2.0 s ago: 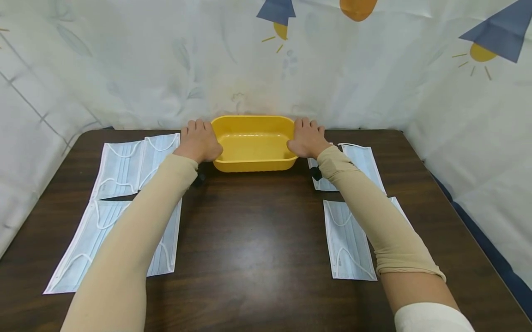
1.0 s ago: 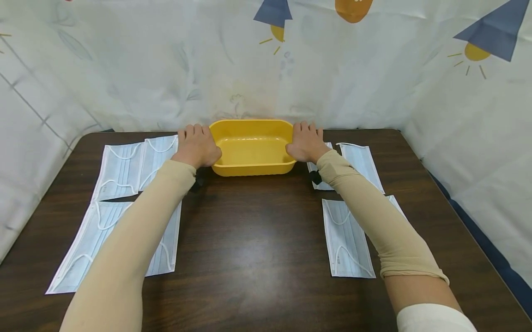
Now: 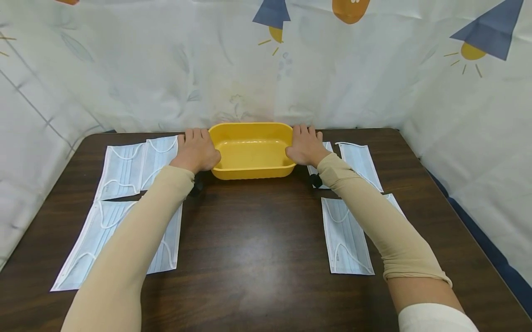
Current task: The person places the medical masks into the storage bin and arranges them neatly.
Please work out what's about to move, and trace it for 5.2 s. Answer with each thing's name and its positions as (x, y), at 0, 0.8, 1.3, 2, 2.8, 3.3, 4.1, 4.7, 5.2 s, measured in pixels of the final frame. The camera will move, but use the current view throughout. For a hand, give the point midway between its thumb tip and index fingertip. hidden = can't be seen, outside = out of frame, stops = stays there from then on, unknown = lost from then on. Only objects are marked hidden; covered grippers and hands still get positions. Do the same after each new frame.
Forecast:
yellow plastic storage bin: (253, 151) (253, 152) (253, 154) (252, 160) (253, 167) (253, 173) (254, 183) (255, 189) (257, 189)
left hand: (196, 144) (197, 146) (196, 148) (195, 154) (194, 162) (193, 169) (192, 182) (192, 188) (193, 187)
right hand: (285, 142) (286, 143) (285, 144) (286, 150) (289, 158) (291, 162) (293, 173) (294, 180) (290, 173)

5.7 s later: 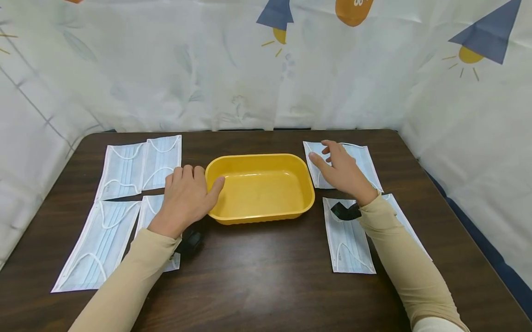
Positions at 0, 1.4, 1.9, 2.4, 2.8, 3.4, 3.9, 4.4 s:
right hand: (309, 148) (368, 151) (369, 158) (368, 165) (369, 164) (370, 162) (376, 158) (364, 160)

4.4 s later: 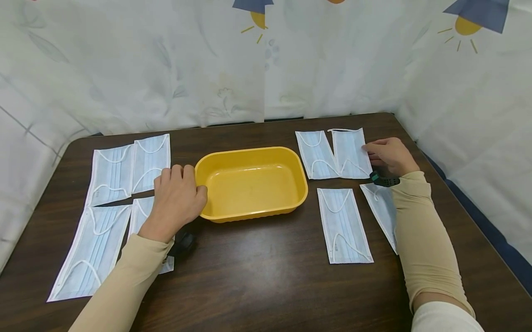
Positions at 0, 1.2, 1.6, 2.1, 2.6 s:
light blue medical mask: (352, 154) (354, 153) (352, 153) (355, 149) (362, 141)

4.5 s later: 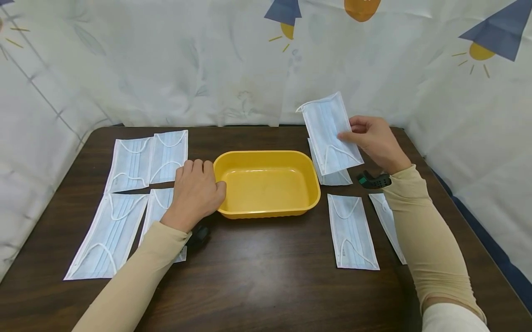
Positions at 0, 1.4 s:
light blue medical mask: (332, 135) (285, 149)
right hand: (333, 132) (285, 146)

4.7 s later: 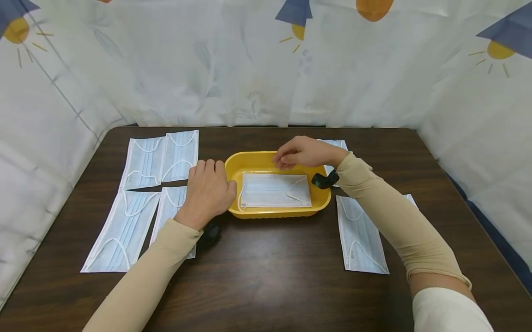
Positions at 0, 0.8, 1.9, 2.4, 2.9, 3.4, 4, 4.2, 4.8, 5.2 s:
right hand: (269, 162) (295, 147) (324, 135) (335, 135) (342, 143) (342, 152) (343, 157) (343, 156) (341, 157) (344, 154)

